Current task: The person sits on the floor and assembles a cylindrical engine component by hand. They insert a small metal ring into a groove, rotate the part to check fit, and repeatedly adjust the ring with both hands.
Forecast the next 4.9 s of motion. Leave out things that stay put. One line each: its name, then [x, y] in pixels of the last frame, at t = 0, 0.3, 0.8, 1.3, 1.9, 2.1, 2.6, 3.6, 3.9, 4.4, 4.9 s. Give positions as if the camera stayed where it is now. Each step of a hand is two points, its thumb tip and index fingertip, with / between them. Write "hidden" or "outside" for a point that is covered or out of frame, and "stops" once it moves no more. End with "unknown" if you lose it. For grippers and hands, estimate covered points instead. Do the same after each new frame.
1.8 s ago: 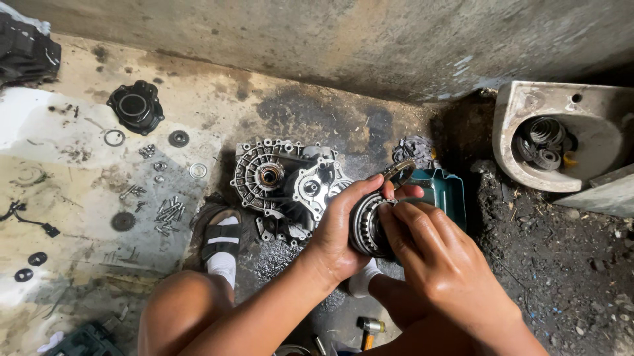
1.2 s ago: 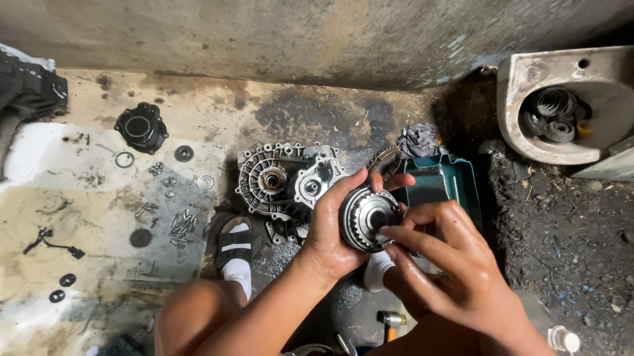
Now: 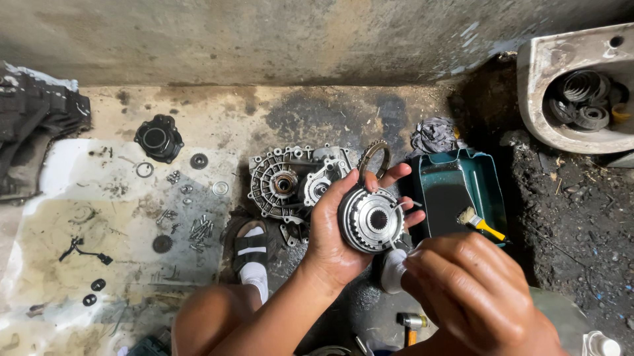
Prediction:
round toothed steel synchronizer hub: [373, 220] [351, 192] [315, 150] [319, 163] [306, 163] [305, 163] [303, 161] [317, 165] [312, 165] [308, 171] [310, 173]
brass synchronizer ring: [373, 161] [349, 137] [314, 99] [318, 111] [305, 107] [303, 107] [302, 106] [313, 111] [308, 111] [303, 117] [306, 117]
thin curved wire spring ring: [398, 243] [362, 216] [324, 157] [332, 173] [319, 177] [319, 177] [326, 169] [330, 182] [318, 176] [321, 175] [317, 180]
left hand: [352, 171]/[369, 190] [326, 149]/[346, 164] [294, 111]/[310, 124] [298, 122]/[314, 137] [285, 120]/[301, 134] [283, 119]/[300, 135] [282, 117]/[299, 133] [296, 123]/[311, 138] [291, 122]/[308, 137] [287, 128]/[303, 145] [289, 130]/[305, 146]
right hand: [403, 272]/[419, 252] [370, 246]/[381, 219] [320, 187]/[334, 160] [328, 217]/[345, 178] [323, 218]/[331, 183] [320, 210]/[333, 178] [324, 214]/[337, 169] [345, 227]/[348, 189] [323, 228]/[330, 187] [327, 208]/[334, 184] [330, 225]/[333, 191]

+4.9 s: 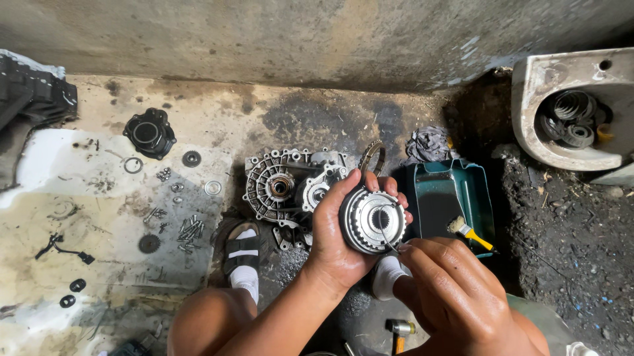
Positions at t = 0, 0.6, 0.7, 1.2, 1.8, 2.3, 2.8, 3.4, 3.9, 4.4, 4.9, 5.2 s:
round toothed steel synchronizer hub: [374, 221] [384, 229] [388, 232] [396, 238] [428, 231] [466, 217] [471, 209] [486, 200] [459, 229] [420, 227] [432, 259] [464, 281]
brass synchronizer ring: [371, 160] [384, 170] [388, 172] [397, 175] [438, 169] [476, 162] [482, 158] [497, 154] [468, 175] [424, 171] [445, 193] [479, 213]
thin curved wire spring ring: [384, 229] [458, 221] [465, 223] [441, 242] [436, 237] [470, 215] [480, 203] [502, 192] [509, 203] [510, 235] [531, 237] [531, 274]
left hand: [352, 172]/[368, 191] [362, 180]/[379, 198] [367, 183]/[384, 201] [374, 185]/[394, 204] [413, 178]/[427, 198] [451, 172]/[464, 191] [460, 165]/[472, 183] [472, 161]/[490, 176] [440, 179]/[458, 195] [396, 177]/[416, 197] [410, 194]/[435, 230] [440, 214]/[467, 254]
right hand: [396, 278]/[409, 248] [470, 259]/[474, 252] [478, 247]/[482, 236] [452, 284]/[468, 221] [449, 277]/[466, 208] [483, 250]/[490, 191] [488, 237]/[497, 179] [508, 227]/[514, 172] [517, 257]/[529, 196] [535, 264]/[501, 206] [547, 271]/[509, 221] [526, 323]/[556, 245]

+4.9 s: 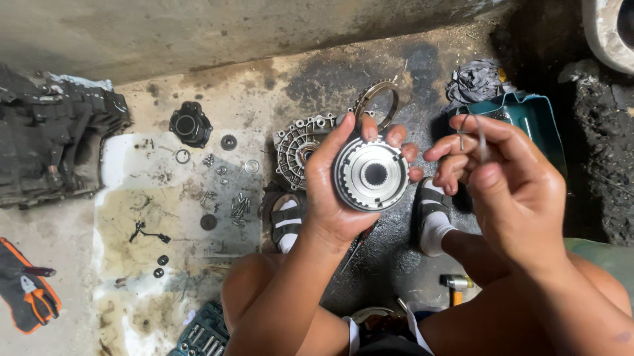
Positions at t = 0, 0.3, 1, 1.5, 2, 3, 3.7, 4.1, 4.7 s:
round toothed steel synchronizer hub: [371, 175] [407, 193] [429, 156] [412, 175] [385, 171] [371, 202] [388, 268] [418, 301] outside
brass synchronizer ring: [376, 106] [419, 122] [437, 98] [418, 120] [388, 118] [371, 134] [401, 190] [424, 204] [543, 275]
thin curved wire spring ring: [474, 136] [473, 175] [438, 155] [408, 171] [380, 169] [479, 143] hidden hidden hidden
left hand: [345, 115]/[368, 145] [382, 130]/[405, 165] [405, 105]/[430, 122] [391, 130]/[413, 144] [366, 127]/[389, 141] [344, 143]/[369, 164] [385, 203]/[399, 230] [414, 227]/[428, 255] [552, 322]/[528, 318]
right hand: [480, 168]/[459, 126] [472, 227]/[495, 140] [460, 200]/[458, 115] [419, 208]/[422, 142] [397, 200]/[393, 141] [551, 155]/[441, 131] [436, 254]/[425, 255] [470, 218]/[441, 223] [464, 256]/[454, 264]

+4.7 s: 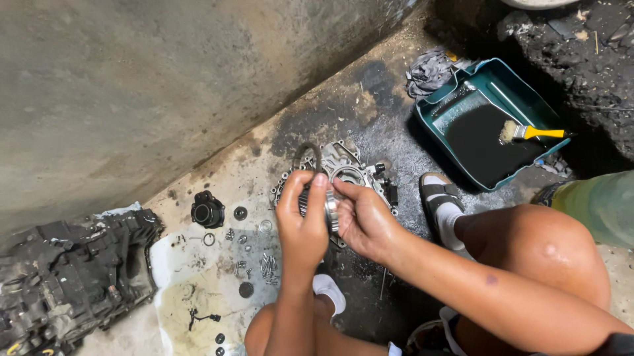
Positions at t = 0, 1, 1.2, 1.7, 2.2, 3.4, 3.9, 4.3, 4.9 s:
round toothed steel synchronizer hub: [327, 210] [215, 272] [201, 280] [206, 286] [255, 261] [280, 247] [273, 247] stops
brass synchronizer ring: [307, 159] hidden hidden [182, 255] [236, 207] [261, 197] [254, 198] stops
thin curved wire spring ring: hidden [315, 245] [309, 273] [298, 259] hidden hidden hidden hidden hidden
small metal synchronizer key: hidden hidden hidden [293, 234] [308, 243] hidden hidden [263, 243] [258, 240]
left hand: [321, 179]/[323, 185] [175, 240]/[203, 256] [167, 253]/[190, 269] [171, 251]/[195, 271] [225, 219]/[245, 243] [260, 211]/[274, 222] [254, 214]/[268, 223] stops
right hand: [339, 180]/[330, 186] [318, 234]/[310, 243] [300, 245]/[294, 245] [294, 235]/[296, 231] [314, 241]/[308, 230] [273, 248]/[268, 237] [265, 247]/[262, 240] [266, 247]/[262, 240] [268, 266]/[255, 251]

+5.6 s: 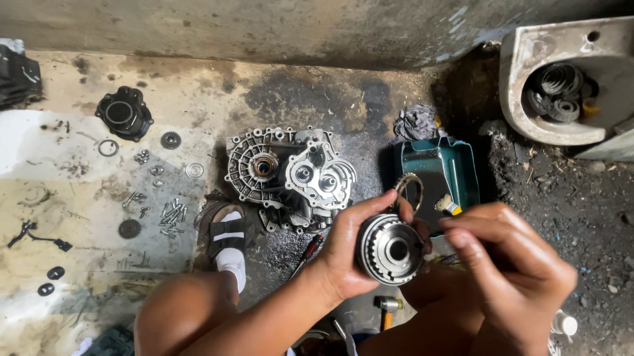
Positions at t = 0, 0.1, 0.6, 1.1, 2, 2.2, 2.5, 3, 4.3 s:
round toothed steel synchronizer hub: [391, 250] [394, 249] [381, 206] [261, 191] [181, 217] [154, 211] [109, 193] [165, 196] [318, 208]
brass synchronizer ring: [407, 194] [409, 194] [390, 157] [256, 129] hidden hidden hidden [150, 143] [311, 155]
left hand: [389, 191]/[404, 215] [387, 191]/[404, 214] [364, 154]/[384, 175] [227, 133]/[250, 160] [113, 207]/[189, 184] [108, 199]/[171, 185] [75, 181]/[126, 177] [129, 146]/[145, 164] [299, 159]/[318, 175]
right hand: [452, 229]/[454, 229] [476, 225]/[472, 226] [482, 200]/[464, 189] [403, 216]/[377, 204] [274, 298]/[283, 299] [248, 283]/[253, 277] [249, 267]/[255, 266] [229, 288]/[237, 277] [367, 192]/[365, 184]

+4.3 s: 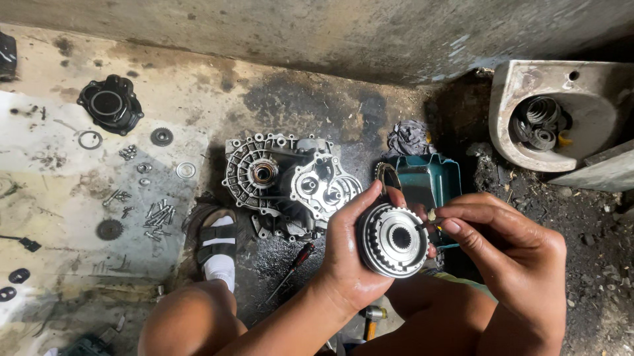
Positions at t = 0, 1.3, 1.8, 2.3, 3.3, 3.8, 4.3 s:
small metal synchronizer key: [434, 222] [422, 231] [422, 228] hidden hidden [420, 226] [419, 222]
right hand: [449, 226]/[446, 216] [442, 244]/[433, 229] [440, 239]/[435, 225] [436, 229]/[438, 220] [435, 227]/[437, 221] [431, 232]/[435, 225] [431, 230]/[432, 218]

